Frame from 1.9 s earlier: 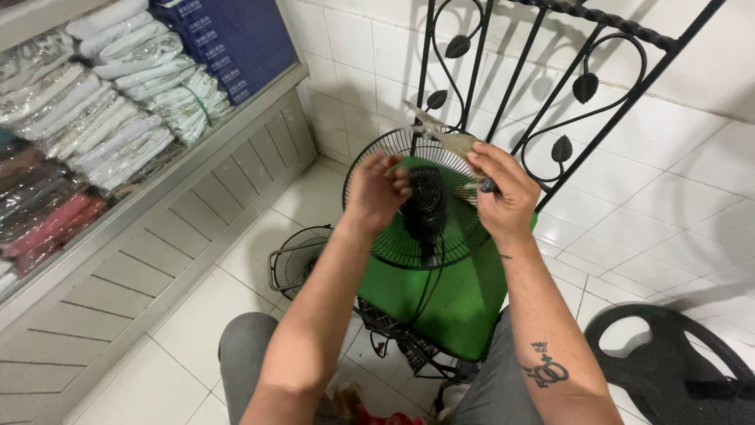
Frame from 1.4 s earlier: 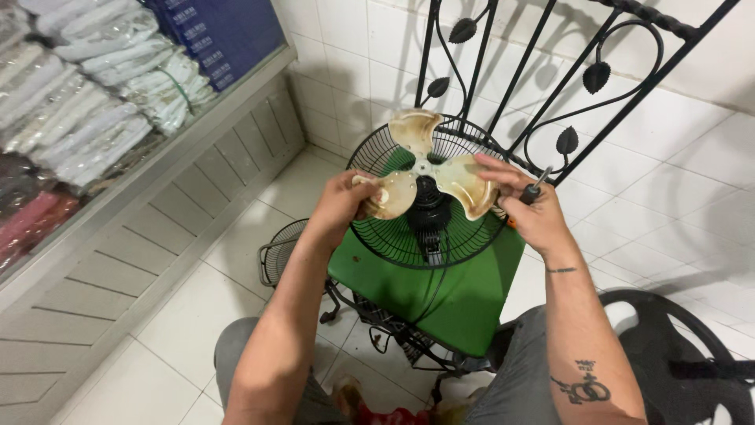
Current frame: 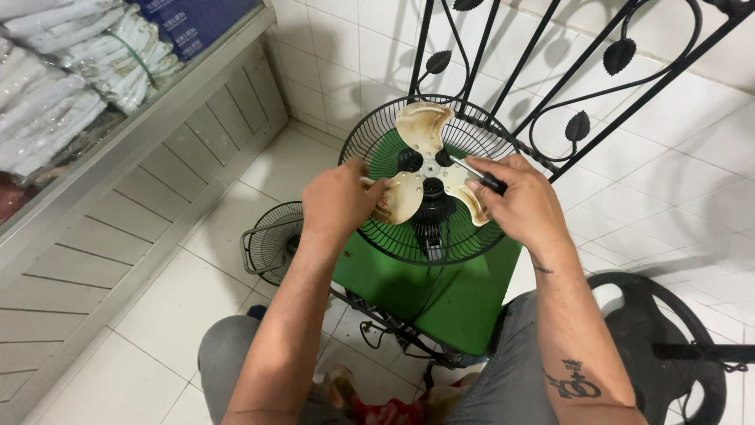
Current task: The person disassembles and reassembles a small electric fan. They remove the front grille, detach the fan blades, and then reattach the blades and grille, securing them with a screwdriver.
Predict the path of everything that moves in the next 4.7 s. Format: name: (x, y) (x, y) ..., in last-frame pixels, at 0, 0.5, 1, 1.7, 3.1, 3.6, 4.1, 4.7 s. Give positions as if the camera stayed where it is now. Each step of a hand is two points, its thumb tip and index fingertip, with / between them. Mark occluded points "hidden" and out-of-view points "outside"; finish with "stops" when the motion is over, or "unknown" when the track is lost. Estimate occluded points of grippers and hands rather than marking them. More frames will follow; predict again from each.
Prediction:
black-handled screwdriver: (481, 176) (475, 170) (482, 171) (459, 190) (454, 194) (445, 188) (446, 191) (449, 194)
left hand: (384, 183)/(363, 172) (426, 174)/(427, 169) (412, 148)/(415, 116) (403, 133)/(414, 132) (412, 153)/(399, 136) (416, 154)/(403, 135) (420, 157)/(409, 136) (422, 161)/(412, 140)
right hand: (467, 184)/(469, 159) (473, 179)/(471, 158) (472, 178)/(465, 169) (462, 208)/(455, 173) (452, 206)/(448, 173) (444, 206)/(441, 163) stops

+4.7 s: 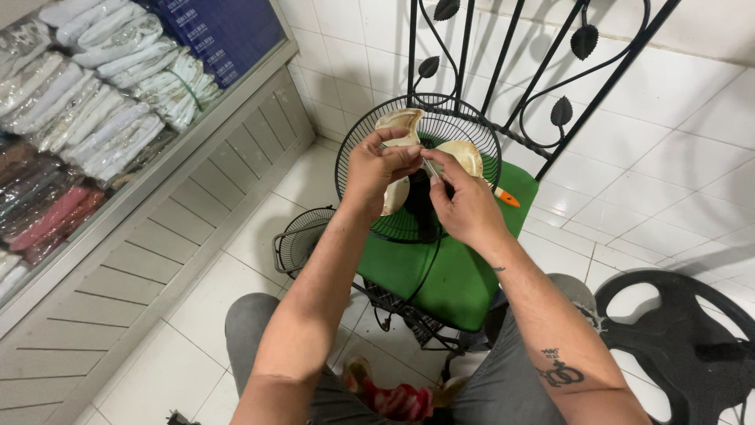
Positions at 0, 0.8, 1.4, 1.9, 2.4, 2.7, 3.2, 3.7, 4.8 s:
left hand: (411, 147)/(405, 132) (415, 188)/(404, 160) (420, 222)/(413, 158) (420, 215)/(415, 157) (419, 213)/(414, 158) (420, 211)/(414, 158) (418, 209)/(413, 157) (416, 209)/(410, 153) (414, 214)/(414, 155)
right hand: (433, 183)/(425, 150) (437, 196)/(425, 173) (436, 196)/(427, 172) (436, 192)/(431, 172) (435, 191)/(432, 171) (434, 190)/(443, 179) stops

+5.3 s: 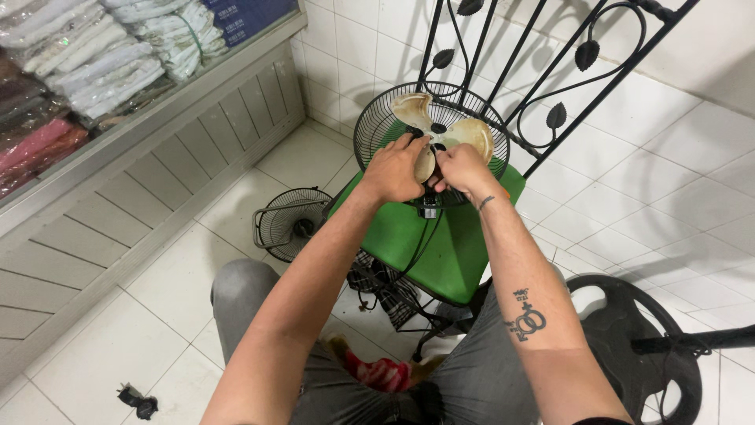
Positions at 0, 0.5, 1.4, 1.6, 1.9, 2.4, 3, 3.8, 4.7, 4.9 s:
black-handled screwdriver: (438, 153) (440, 151) (458, 161) (474, 179) (472, 180) (459, 169) (455, 170) (453, 173) (449, 171) (446, 168)
left hand: (419, 187)/(426, 135) (444, 192)/(441, 161) (446, 194)/(438, 172) (432, 188)/(417, 149) (431, 193)/(416, 156) (439, 196)/(418, 159) stops
right hand: (437, 151)/(432, 171) (442, 157)/(434, 169) (460, 168)/(461, 163) (467, 192)/(468, 158) (466, 189)/(480, 166) (463, 180)/(467, 168) (456, 181)/(461, 170) stops

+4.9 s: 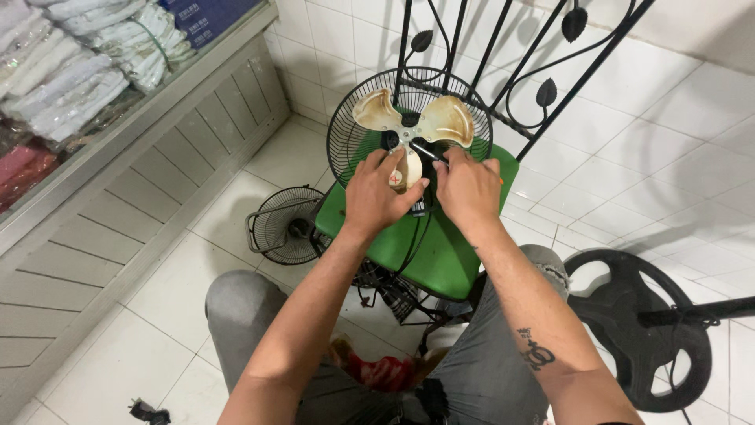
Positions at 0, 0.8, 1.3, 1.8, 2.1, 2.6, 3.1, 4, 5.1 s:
black-handled screwdriver: (432, 156) (427, 153) (422, 153) (421, 150) (428, 154) (423, 151) (417, 145) (415, 139) (506, 147)
left hand: (423, 186)/(400, 150) (422, 185)/(397, 148) (419, 185)/(396, 148) (419, 186)/(396, 148) (419, 184)/(396, 148) (418, 181)/(393, 146) (416, 177)/(392, 142) (412, 177)/(390, 142) (345, 146)/(355, 141)
right hand: (439, 165)/(448, 162) (434, 164)/(442, 153) (429, 162)/(442, 171) (431, 159)/(447, 168) (432, 165)/(444, 152) (424, 161)/(439, 141) (424, 151)/(437, 155) (415, 147)/(433, 144) (484, 150)/(480, 154)

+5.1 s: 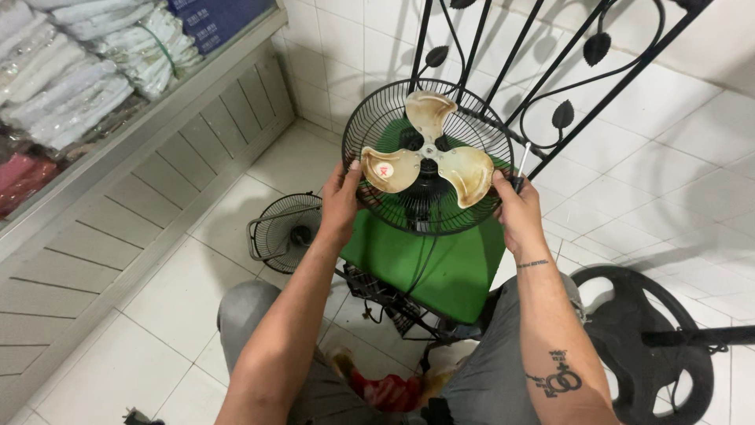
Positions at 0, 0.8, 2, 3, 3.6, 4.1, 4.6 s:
black-handled screwdriver: (521, 172) (524, 173) (532, 150) (530, 156) (263, 196) (227, 207) (288, 230)
chrome tube fan stand: (285, 234) (285, 234) (285, 234) (285, 234) (285, 234) (285, 234) (287, 218)
left hand: (355, 164)/(365, 157) (351, 170)/(354, 160) (366, 160)/(360, 138) (287, 163)/(295, 150) (253, 183)/(275, 182) (231, 197)/(227, 200) (295, 239)/(288, 226)
right hand: (498, 174)/(493, 177) (507, 170)/(507, 176) (516, 150)/(514, 147) (517, 153)/(525, 146) (274, 195)/(274, 173) (279, 232)/(284, 228) (307, 254)/(310, 248)

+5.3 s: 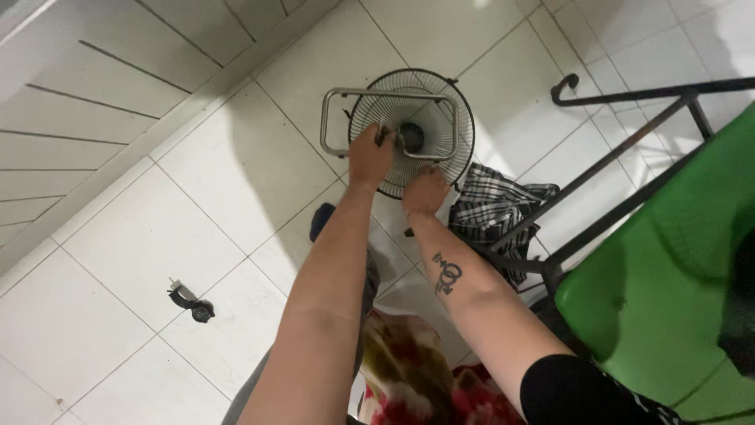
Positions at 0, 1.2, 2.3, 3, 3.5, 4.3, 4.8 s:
black-handled screwdriver: (381, 135) (662, 229) outside outside outside stops
chrome tube fan stand: (389, 123) (636, 203) outside outside outside outside outside
left hand: (391, 134)/(389, 135) outside outside outside outside outside outside
right hand: (417, 182)/(425, 176) outside outside outside outside outside outside

